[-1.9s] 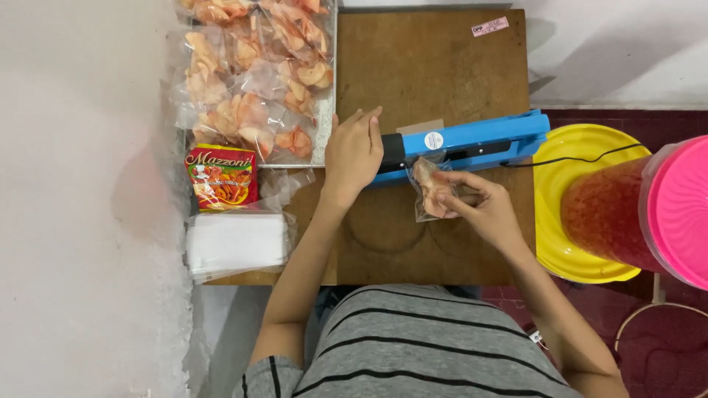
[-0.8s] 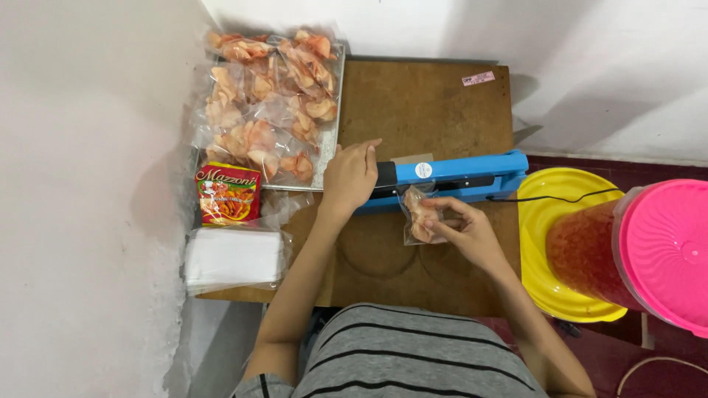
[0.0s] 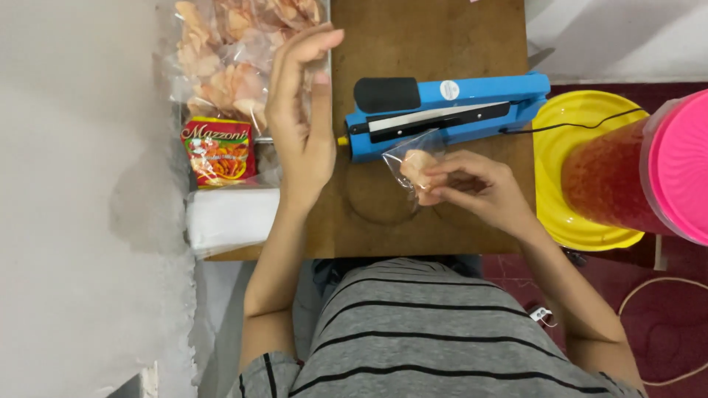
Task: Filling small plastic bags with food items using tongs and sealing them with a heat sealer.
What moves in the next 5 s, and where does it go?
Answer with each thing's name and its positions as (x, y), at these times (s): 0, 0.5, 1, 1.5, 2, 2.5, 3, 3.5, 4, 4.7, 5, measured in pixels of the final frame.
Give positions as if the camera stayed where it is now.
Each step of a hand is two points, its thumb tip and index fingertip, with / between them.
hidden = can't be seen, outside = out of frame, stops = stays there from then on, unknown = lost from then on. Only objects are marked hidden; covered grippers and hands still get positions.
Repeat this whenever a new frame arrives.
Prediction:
small clear bag of chips: (417, 167) (450, 160) (436, 167) (386, 166) (348, 15) (307, 39) (300, 24) outside outside outside outside
left hand: (318, 70)/(338, 38) (397, 180)/(402, 127) (403, 165)/(396, 133) (351, 180)/(342, 152) (136, 104)/(150, 88) (210, 105)/(188, 67) (195, 75)/(166, 28) outside outside outside (114, 43)/(110, 7)
right hand: (434, 193)/(431, 174) (456, 186)/(462, 175) (448, 201)/(445, 179) (378, 199)/(378, 159) (320, 2)/(342, 3) (286, 52)/(279, 44) (276, 24)/(264, 14) outside outside outside outside

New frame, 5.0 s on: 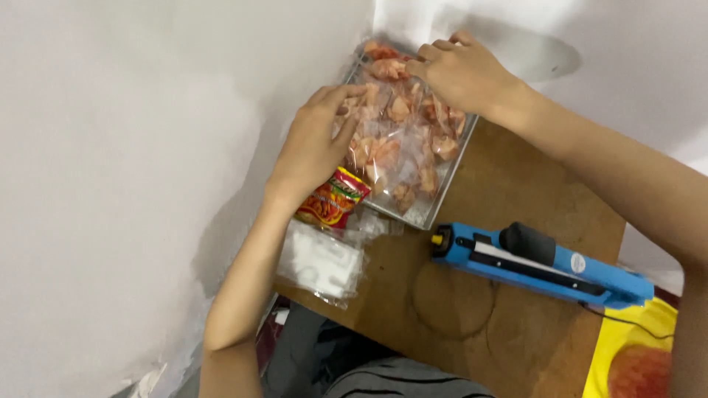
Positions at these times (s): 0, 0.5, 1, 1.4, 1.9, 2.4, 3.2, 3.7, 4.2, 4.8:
blue heat sealer: (537, 265) (537, 265) (537, 265) (537, 265) (537, 265) (536, 269) (531, 262) (521, 254) (531, 253) (530, 243)
left hand: (354, 117)/(368, 91) (308, 195)/(319, 147) (276, 286)/(253, 226) outside/(522, 359) (537, 382)/(547, 365) (584, 364)/(621, 366) (592, 301)/(650, 322) outside (586, 290)/(632, 279) (585, 279)/(630, 267)
right hand: (441, 73)/(416, 68) (436, 232)/(350, 197) (475, 380)/(405, 336) outside (611, 352)/(656, 322) (559, 303)/(614, 295) (551, 289)/(595, 280) (550, 287)/(614, 281) (555, 282)/(630, 267) (576, 277)/(637, 253)

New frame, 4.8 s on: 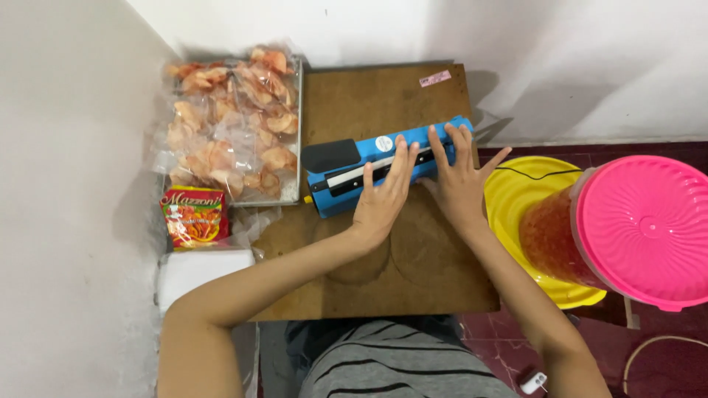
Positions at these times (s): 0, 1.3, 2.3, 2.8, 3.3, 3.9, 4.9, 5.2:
blue heat sealer: (389, 166) (390, 102) (388, 89) (388, 88) (393, 70) stops
left hand: (397, 173)/(417, 143) (396, 78)/(414, 52) (395, 62)/(410, 32) (397, 56)/(412, 25) (391, 136)/(391, 84) (219, 291)/(202, 268) (217, 315)/(207, 294) (207, 309)/(205, 297)
right hand: (425, 174)/(431, 129) (419, 111)/(437, 55) (413, 95)/(432, 42) (407, 94)/(437, 46) (351, 116)/(332, 90) (224, 191)/(207, 189) (223, 277)/(202, 260) (220, 285)/(207, 260)

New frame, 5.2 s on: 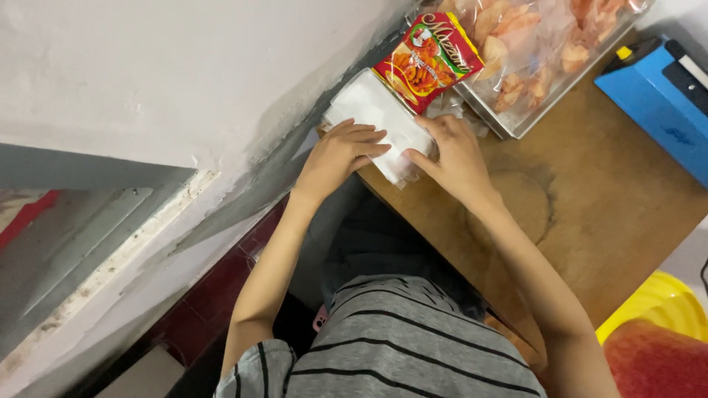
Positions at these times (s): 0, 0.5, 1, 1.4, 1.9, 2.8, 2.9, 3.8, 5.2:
small stack of empty plastic bags: (382, 128) (401, 148) (505, 209) (506, 230) (529, 245) stops
clear tub of red-seasoned chips: (658, 362) (658, 362) (658, 362) (658, 362) (658, 362) (675, 371) (670, 373) outside (681, 188)
round pink lid: outside outside outside outside outside outside outside outside (656, 178)
left hand: (377, 161)/(389, 150) (405, 157)/(420, 152) (507, 235)/(513, 235) (501, 262)/(513, 261) (632, 333)/(638, 336) outside outside outside outside
right hand: (408, 153)/(417, 120) (446, 129)/(436, 109) (536, 223)/(543, 191) (537, 243)/(539, 227) (652, 331)/(674, 313) outside outside outside outside

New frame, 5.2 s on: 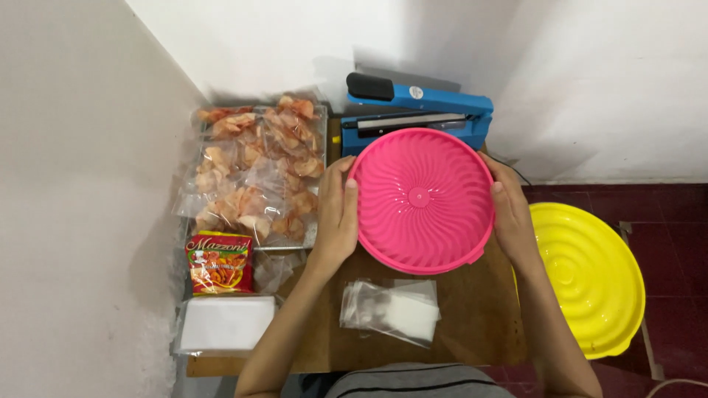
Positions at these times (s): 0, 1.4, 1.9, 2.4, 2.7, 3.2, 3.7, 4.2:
round pink lid: (420, 199) (683, 336) (614, 290) (590, 287) (583, 289) (560, 296) stops
left hand: (351, 179)/(359, 160) (635, 240)/(680, 247) (579, 240)/(585, 211) (556, 216)/(566, 214) (550, 220)/(547, 221) (583, 250)/(586, 239) (467, 273)/(500, 227) (335, 138)/(353, 122)
right hand: (500, 180)/(478, 155) outside outside outside/(707, 307) (698, 326)/(693, 300) (678, 295)/(701, 280) (556, 216)/(552, 205) (441, 226)/(428, 223)

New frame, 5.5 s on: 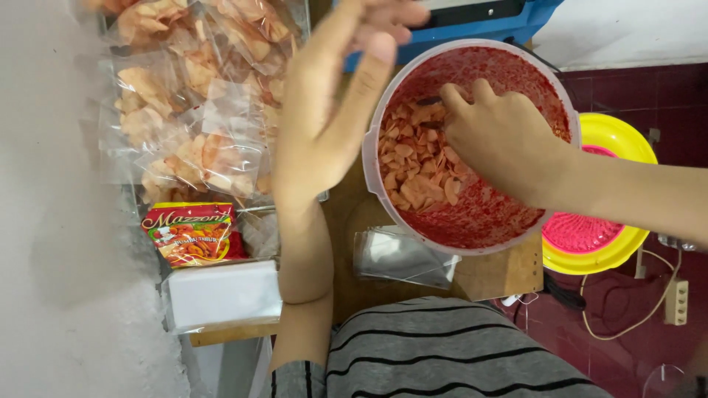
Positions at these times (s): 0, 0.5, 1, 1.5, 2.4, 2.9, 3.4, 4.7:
small stack of empty plastic bags: (405, 258) (405, 258) (405, 258) (405, 258) (405, 258) (407, 263) (402, 250) outside
metal tongs: (434, 113) hidden hidden hidden (518, 179) (590, 228) (512, 270) (668, 211)
single empty clear plastic bag: hidden hidden hidden hidden hidden (421, 274) (413, 251) (507, 384)
left hand: (386, 40)/(416, 4) (478, 102)/(514, 65) (469, 86)/(497, 52) (449, 71)/(472, 38) outside (435, 306)/(454, 281) (434, 281)/(444, 262) (485, 385)/(479, 374)
right hand: (471, 124)/(473, 132) (466, 117)/(435, 93) (455, 114)/(441, 105) (480, 134)/(452, 113) (570, 226)/(541, 176) (576, 257)/(621, 277) (524, 324)/(539, 315) (669, 302)/(669, 283)

